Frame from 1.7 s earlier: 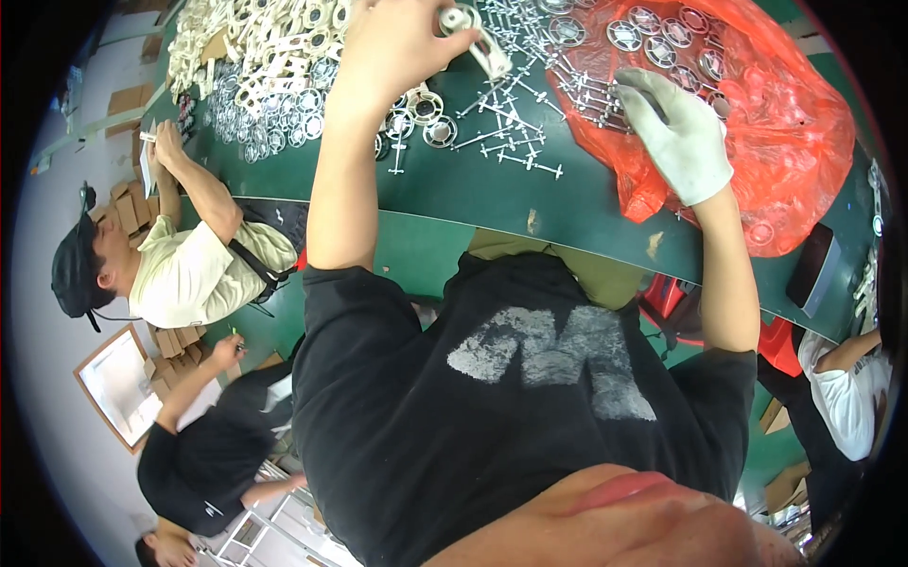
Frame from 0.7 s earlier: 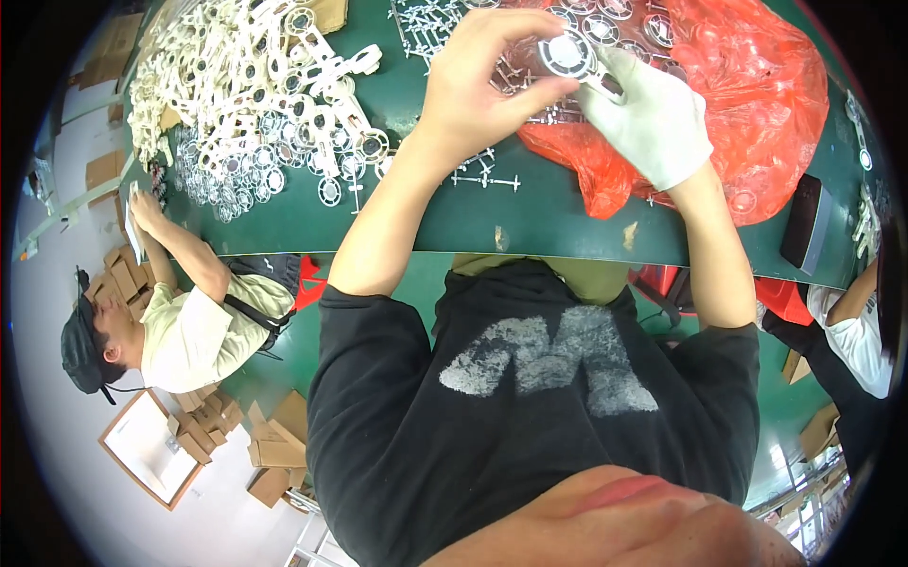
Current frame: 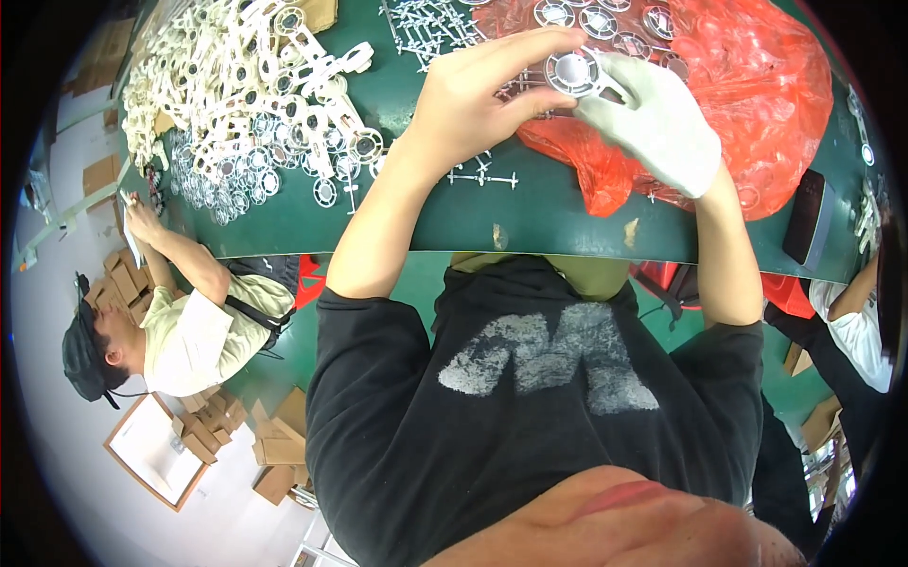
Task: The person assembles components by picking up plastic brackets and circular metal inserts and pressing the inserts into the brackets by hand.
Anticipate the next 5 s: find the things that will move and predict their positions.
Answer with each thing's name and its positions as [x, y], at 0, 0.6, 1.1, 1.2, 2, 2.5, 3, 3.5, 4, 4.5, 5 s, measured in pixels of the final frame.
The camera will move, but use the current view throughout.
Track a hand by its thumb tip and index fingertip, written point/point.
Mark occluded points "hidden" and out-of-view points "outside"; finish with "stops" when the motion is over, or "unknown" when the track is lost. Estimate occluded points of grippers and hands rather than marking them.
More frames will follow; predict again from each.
cream plastic bracket: [596, 81] [578, 88] [580, 98] [577, 96] hidden hidden hidden hidden hidden hidden hidden
round metal insert: [572, 71] [575, 98] [564, 90] [559, 90] hidden hidden hidden hidden hidden hidden hidden
cream plastic bracket: [348, 62] [348, 62] [348, 62] [348, 62] [339, 46] [672, 4] [622, 30] [597, 62] [591, 78] [588, 79] [579, 77]
round metal insert: hidden hidden hidden hidden hidden hidden outside [568, 46] [562, 62] [576, 91] [565, 86]
left hand: [563, 94]/[576, 39] [578, 103]/[597, 69] [558, 68]/[578, 65] [550, 69]/[562, 63] [355, 38]/[349, 19] outside [565, 22]/outside [576, 81]/[556, 57] [573, 89]/[553, 65] [605, 125]/[606, 57] [587, 94]/[597, 61]
right hand: [574, 100]/[573, 74] [552, 116]/[547, 105] [558, 134]/[560, 152] [554, 131]/[544, 144] [553, 113]/[529, 113] [634, 18]/[628, 3] [627, 44]/[629, 21] [594, 78]/[595, 41] [582, 90]/[587, 50] [564, 110]/[553, 86] [547, 103]/[562, 83]

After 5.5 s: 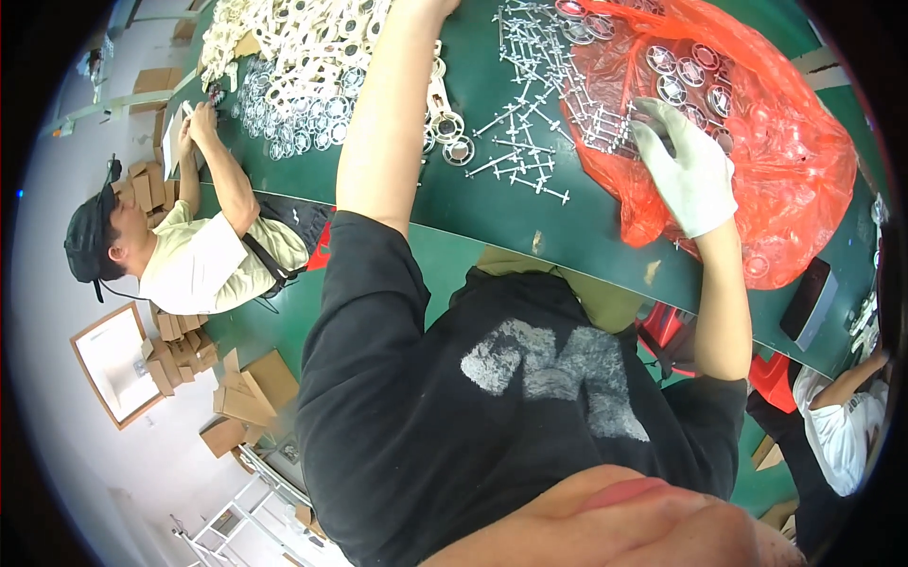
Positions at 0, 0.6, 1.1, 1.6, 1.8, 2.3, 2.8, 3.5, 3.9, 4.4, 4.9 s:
cream plastic bracket: hidden hidden [703, 74] [673, 85] [676, 85] [664, 110] [663, 119] [666, 124] [655, 112] [651, 101] hidden
round metal insert: hidden hidden hidden hidden hidden [650, 85] [646, 100] [648, 109] [645, 120] [639, 96] hidden
left hand: outside outside [597, 36]/[574, 2] [605, 46]/[584, 18] [609, 48]/[586, 22] [641, 70]/[648, 58] [645, 132]/[657, 82] [641, 137]/[664, 87] [659, 158]/[684, 96] [644, 78]/[652, 78] outside
right hand: [637, 128]/[643, 103] [622, 134]/[625, 100] [698, 90]/[682, 83] [654, 104]/[680, 84] [655, 104]/[678, 87] [642, 119]/[654, 102] [641, 129]/[650, 106] [655, 134]/[645, 134] [634, 129]/[633, 110] [636, 126]/[649, 99] [643, 123]/[642, 103]

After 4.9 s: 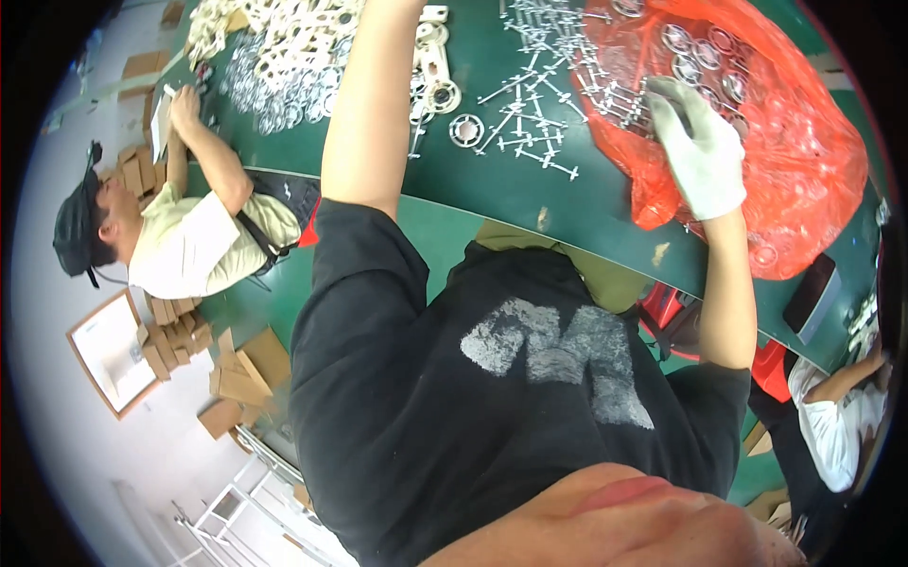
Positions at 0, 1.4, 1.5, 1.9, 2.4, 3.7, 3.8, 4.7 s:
cream plastic bracket: hidden [620, 120] [621, 117] [647, 108] [662, 97] [653, 118] [656, 112] hidden
round metal insert: [467, 130] [472, 130] [473, 126] [609, 85] [635, 82] [645, 127] [646, 122] hidden
left hand: outside [471, 148]/[475, 120] [467, 130]/[470, 113] [583, 81]/[606, 68] [637, 118]/[640, 78] [627, 141]/[672, 57] [626, 135]/[679, 78] outside
right hand: [654, 102]/[653, 82] [614, 139]/[617, 103] [617, 140]/[622, 103] [632, 128]/[643, 91] [649, 111]/[663, 80] [624, 142]/[620, 128] [630, 127]/[631, 110] [626, 129]/[624, 106]

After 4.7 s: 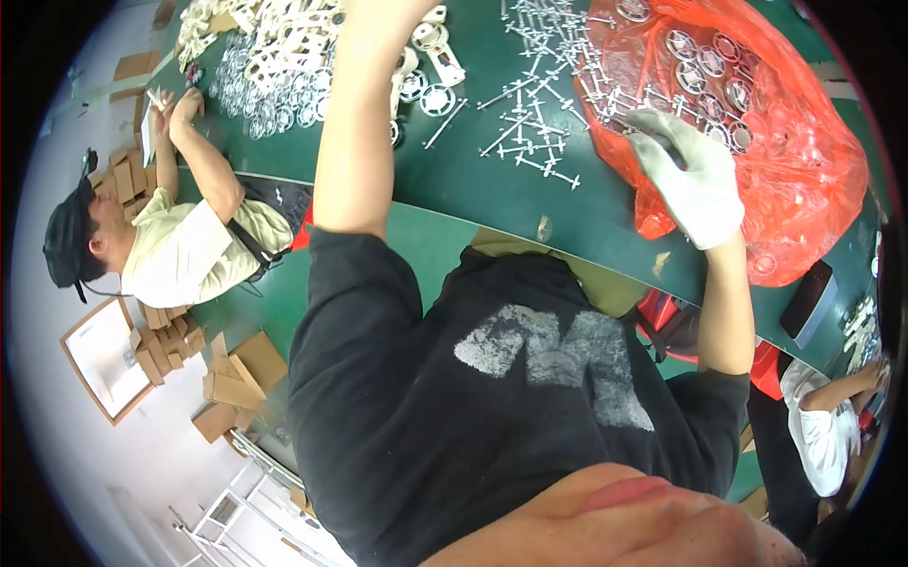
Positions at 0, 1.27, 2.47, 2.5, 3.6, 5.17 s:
cream plastic bracket: hidden [676, 79] [675, 85] [674, 85] [671, 113] hidden
round metal insert: hidden outside hidden hidden [662, 89] hidden
left hand: outside outside outside outside [655, 120]/[672, 65] outside
right hand: [636, 139]/[634, 115] [672, 100]/[681, 74] [672, 99]/[682, 69] [672, 99]/[682, 68] [655, 117]/[674, 85] [644, 123]/[644, 107]

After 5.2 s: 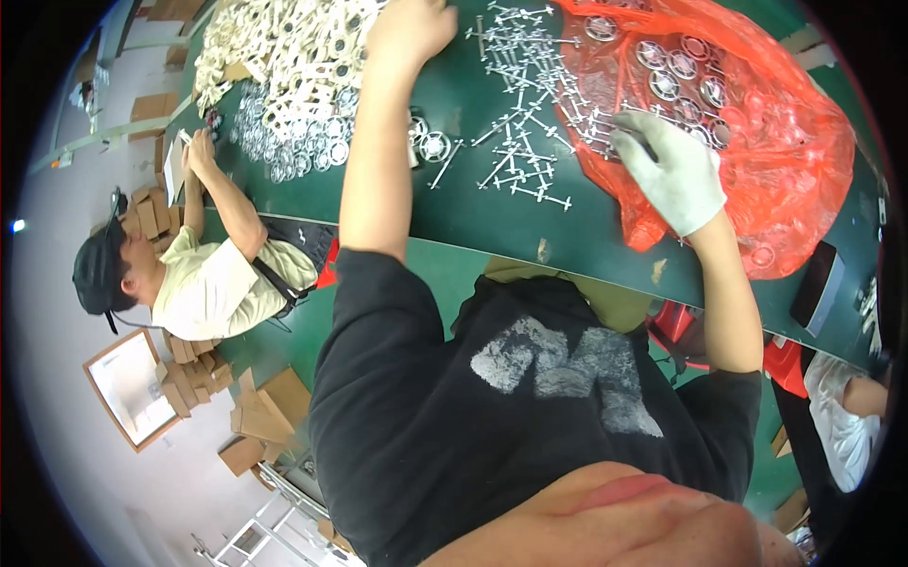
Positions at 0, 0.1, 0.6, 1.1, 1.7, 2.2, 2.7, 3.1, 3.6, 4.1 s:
cream plastic bracket: hidden [430, 38] [652, 109] [749, 105] [720, 95] [729, 102] [662, 98] [672, 133] [672, 123] [642, 113]
round metal insert: hidden hidden hidden hidden hidden [661, 128] [637, 84] [650, 129] [658, 134] [616, 96]
left hand: [452, 9]/[439, 1] [420, 52]/[403, 40] [600, 98]/[633, 87] [666, 161]/[676, 128] [644, 114]/[656, 104] [672, 157]/[675, 113] [659, 121]/[655, 62] [654, 146]/[674, 108] [665, 164]/[694, 115] [629, 77]/[630, 77]
right hand: [624, 138]/[626, 122] [619, 138]/[618, 126] [656, 113]/[616, 114] [788, 122]/[777, 107] [735, 88]/[712, 66] [747, 91]/[720, 76] [683, 103]/[659, 92] [652, 147]/[646, 148] [638, 147]/[631, 121] [620, 139]/[649, 126]

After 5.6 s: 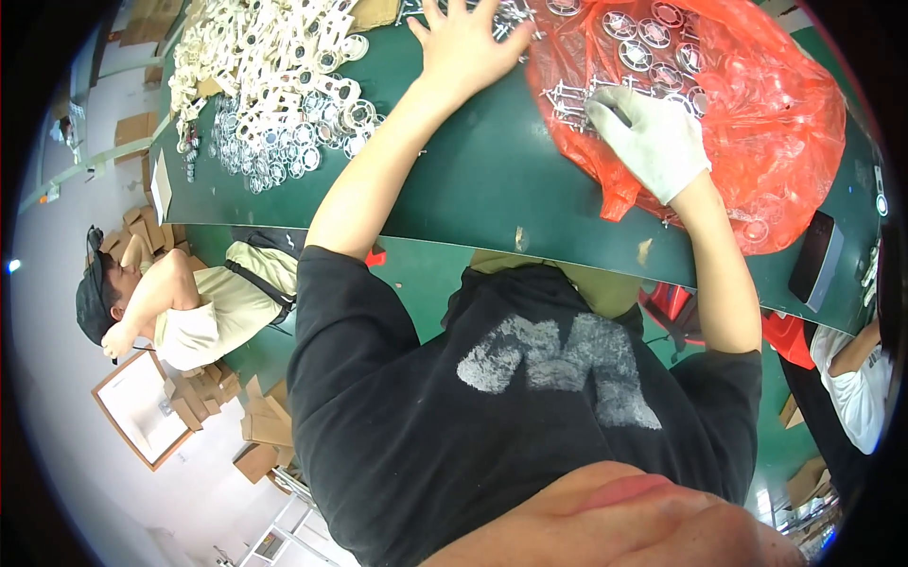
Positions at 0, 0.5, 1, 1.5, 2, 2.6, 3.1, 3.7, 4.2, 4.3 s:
cream plastic bracket: hidden hidden hidden hidden hidden hidden hidden hidden [605, 24] [649, 61]
left hand: [528, 28]/outside outside outside outside outside [458, 31]/[452, 25] outside outside [619, 34]/[587, 20] [641, 54]/[620, 36]
right hand: [594, 109]/[600, 103] [592, 112]/[595, 112] [595, 116]/[600, 119] [593, 113]/[595, 113] [597, 116]/[598, 113] [604, 111]/[607, 103] [602, 111]/[606, 101] [599, 113]/[604, 103] [606, 86]/[636, 28] [623, 71]/[636, 39]

